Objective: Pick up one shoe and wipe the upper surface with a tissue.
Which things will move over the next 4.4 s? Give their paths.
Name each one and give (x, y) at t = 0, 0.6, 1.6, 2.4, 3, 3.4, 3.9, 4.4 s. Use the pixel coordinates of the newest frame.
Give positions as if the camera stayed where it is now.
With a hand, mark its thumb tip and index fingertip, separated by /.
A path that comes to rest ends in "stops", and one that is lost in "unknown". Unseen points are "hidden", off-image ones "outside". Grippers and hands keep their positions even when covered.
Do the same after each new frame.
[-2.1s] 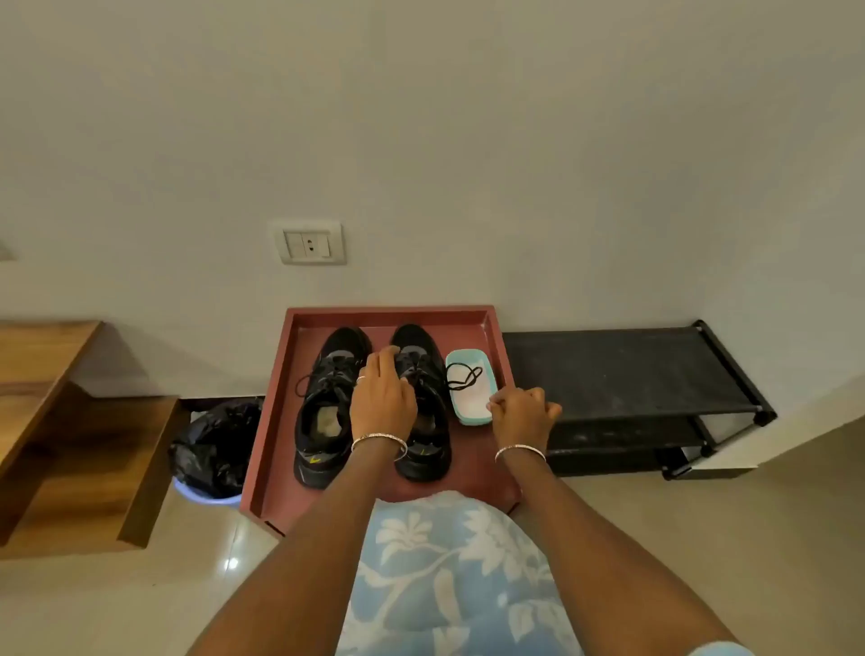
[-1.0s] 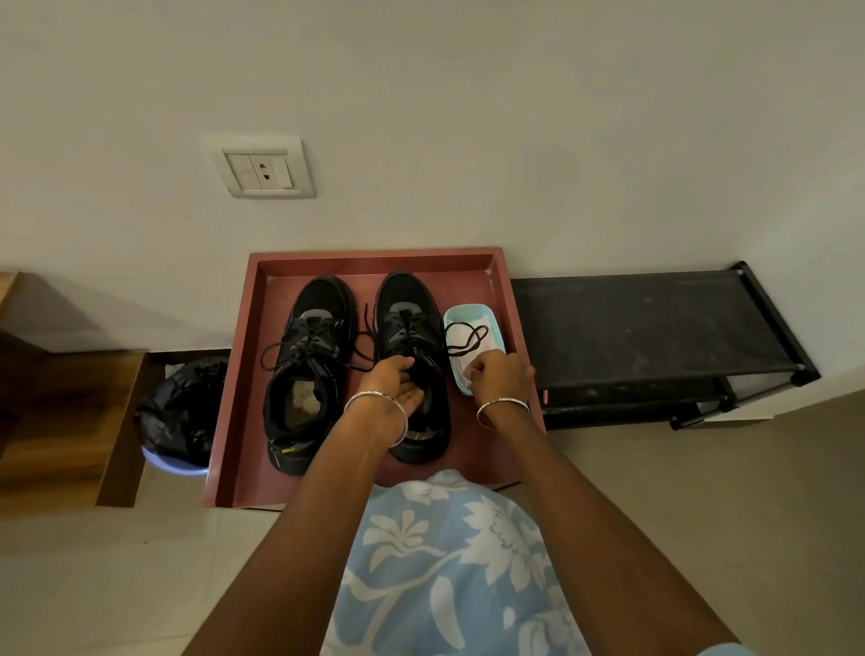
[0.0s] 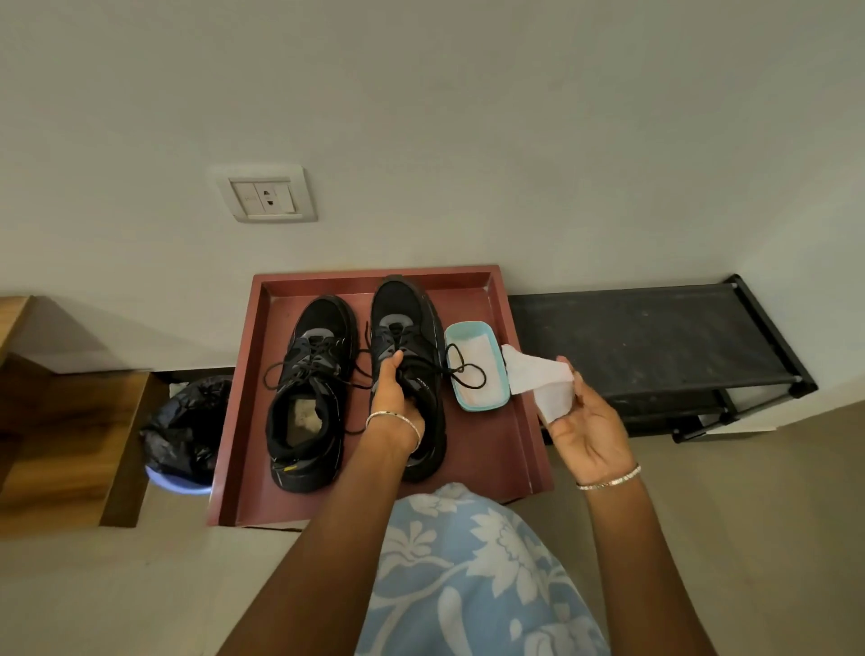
black lace-up sneaker: (408, 368) (342, 354) hidden hidden hidden hidden hidden hidden
white tissue: (542, 380) (563, 405) hidden hidden outside outside outside outside
left hand: (407, 352)/(424, 353) (309, 390)/(352, 356) unknown
right hand: (573, 375)/(558, 364) (611, 446)/(621, 415) unknown

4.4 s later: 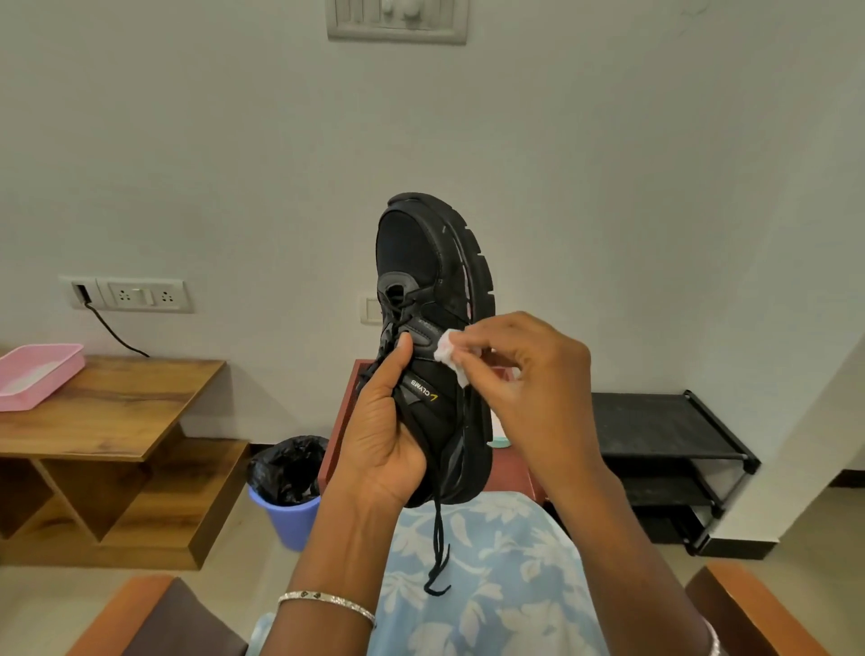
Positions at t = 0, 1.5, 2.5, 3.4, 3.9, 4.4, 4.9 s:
black lace-up sneaker: (434, 345) (438, 349) (433, 357) (432, 364) (432, 365) (431, 365) (442, 368)
white tissue: (450, 352) (438, 349) (452, 378) (470, 386) (472, 371) (464, 399) (462, 361)
right hand: (454, 356)/(453, 339) (442, 352)/(440, 338) (461, 384)/(460, 371) (472, 373)/(468, 361) (478, 364)/(474, 351) (469, 379)/(465, 369) (473, 364)/(470, 351)

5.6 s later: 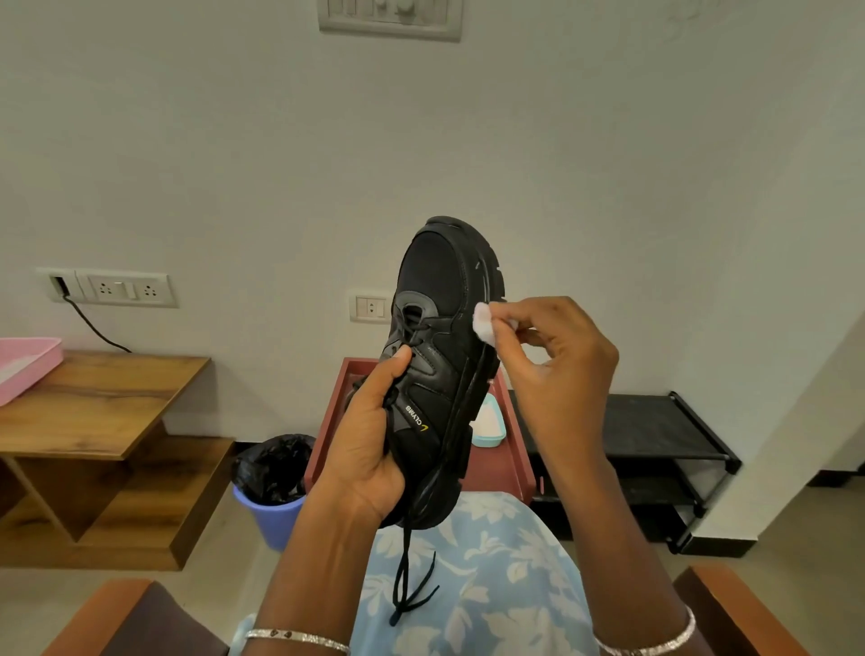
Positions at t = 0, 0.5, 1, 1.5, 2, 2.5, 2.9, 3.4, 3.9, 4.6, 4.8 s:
black lace-up sneaker: (437, 371) (436, 368) (431, 363) (436, 359) (431, 364) (411, 362) (403, 363) (393, 365) (415, 370) (401, 366) (392, 367)
white tissue: (484, 323) (441, 346) (428, 366) (402, 423) (399, 460) (418, 453) (441, 461) (445, 469) (464, 477) (440, 401) (443, 446)
left hand: (414, 355)/(444, 357) (399, 345)/(452, 353) (403, 350)/(451, 361) (401, 350)/(450, 359) (395, 351)/(447, 356) (373, 346)/(426, 339) (361, 345)/(411, 332) (355, 347)/(400, 332) (378, 353)/(426, 342) (366, 354)/(413, 339) (357, 356)/(397, 338)
right hand: (490, 332)/(494, 320) (452, 354)/(452, 336) (434, 377)/(429, 363) (411, 425)/(404, 410) (417, 440)/(404, 428) (428, 444)/(419, 431) (446, 451)/(436, 442) (455, 456)/(441, 445) (473, 475)/(459, 465) (436, 403)/(438, 396) (437, 447)/(448, 446)

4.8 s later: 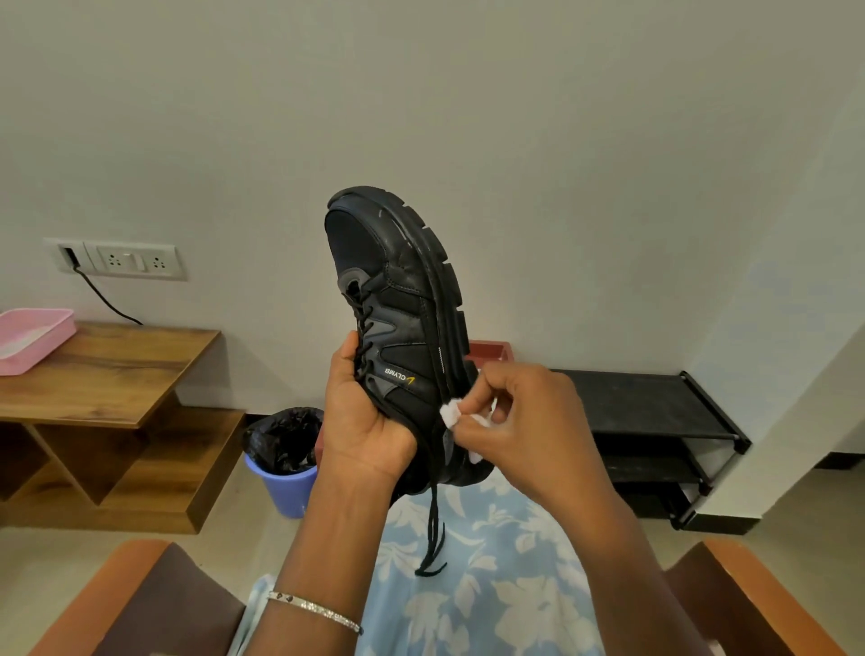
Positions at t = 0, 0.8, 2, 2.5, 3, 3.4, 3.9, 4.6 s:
black lace-up sneaker: (406, 338) (404, 341) (376, 339) (390, 335) (393, 330) (422, 325) (432, 338) (436, 349)
white tissue: (457, 418) (463, 403) (437, 388) (447, 383) (443, 392) (425, 348) (443, 326) (438, 357)
left hand: (370, 326)/(410, 309) (374, 324)/(416, 308) (346, 328)/(382, 305) (362, 325)/(401, 303) (359, 322)/(406, 302) (389, 321)/(443, 317) (409, 327)/(451, 332) (411, 336)/(447, 345)
right hand: (451, 419)/(462, 418) (465, 382)/(465, 377) (438, 389)/(438, 382) (441, 376)/(445, 368) (445, 393)/(437, 383) (428, 354)/(423, 344) (456, 328)/(453, 318) (464, 353)/(459, 339)

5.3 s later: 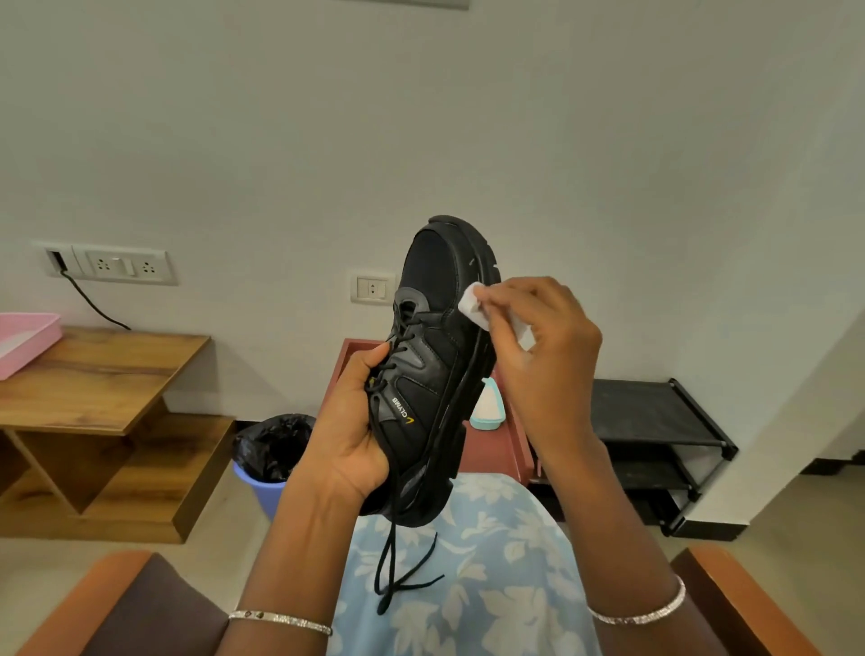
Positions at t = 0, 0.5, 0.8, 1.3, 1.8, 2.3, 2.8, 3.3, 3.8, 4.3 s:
white tissue: (476, 304) (492, 296) (454, 365) (486, 333) (504, 298) (509, 284) (502, 309) (491, 318) (495, 304) (479, 324)
left hand: (398, 347)/(434, 347) (403, 351)/(432, 350) (391, 345)/(427, 346) (400, 348)/(433, 352) (405, 355)/(433, 357) (405, 356)/(432, 355) (400, 353)/(424, 360) (398, 356)/(424, 369) (406, 354)/(427, 363) (414, 354)/(430, 364)
right hand: (489, 312)/(493, 293) (504, 300)/(502, 284) (469, 377)/(469, 356) (499, 353)/(502, 332) (526, 310)/(522, 291) (525, 292)/(520, 272) (510, 324)/(517, 300) (508, 322)/(513, 302) (511, 311)/(514, 299) (487, 333)/(487, 317)

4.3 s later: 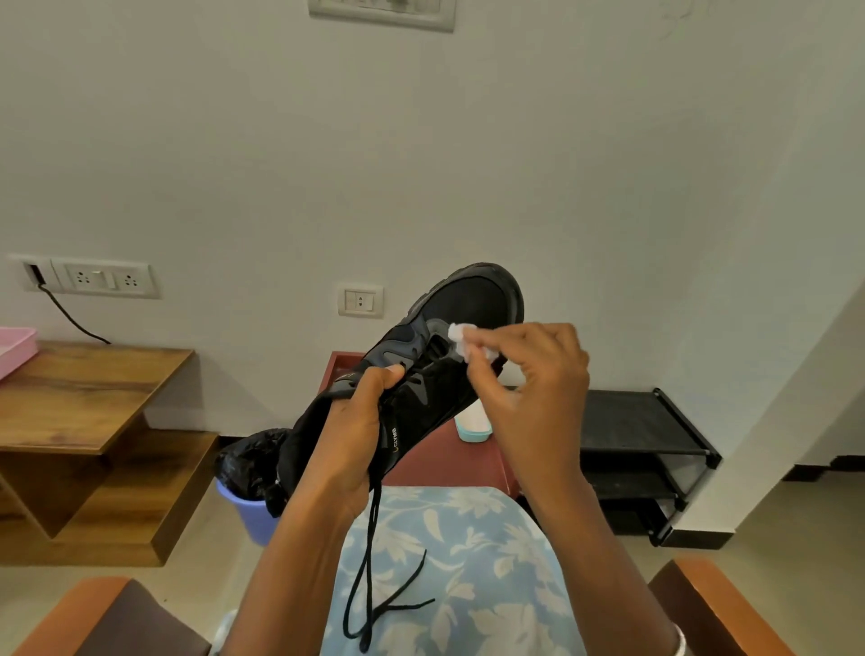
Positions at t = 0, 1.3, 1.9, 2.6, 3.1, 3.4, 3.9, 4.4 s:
black lace-up sneaker: (408, 379) (384, 371) (379, 373) (385, 374) (376, 371) (396, 378) (420, 389) (425, 394)
white tissue: (465, 339) (486, 305) (449, 339) (446, 339) (451, 342) (466, 355) (476, 334) (487, 303)
left hand: (401, 369)/(416, 379) (416, 379)/(419, 364) (415, 382)/(419, 380) (405, 368)/(409, 359) (388, 361)/(389, 358) (390, 369)/(397, 370) (389, 379)/(410, 376) (394, 382)/(415, 379)
right hand: (473, 348)/(472, 332) (499, 307)/(496, 297) (459, 347)/(452, 329) (458, 342)/(453, 327) (462, 345)/(462, 332) (472, 366)/(472, 352) (489, 347)/(488, 330) (498, 317)/(500, 300)

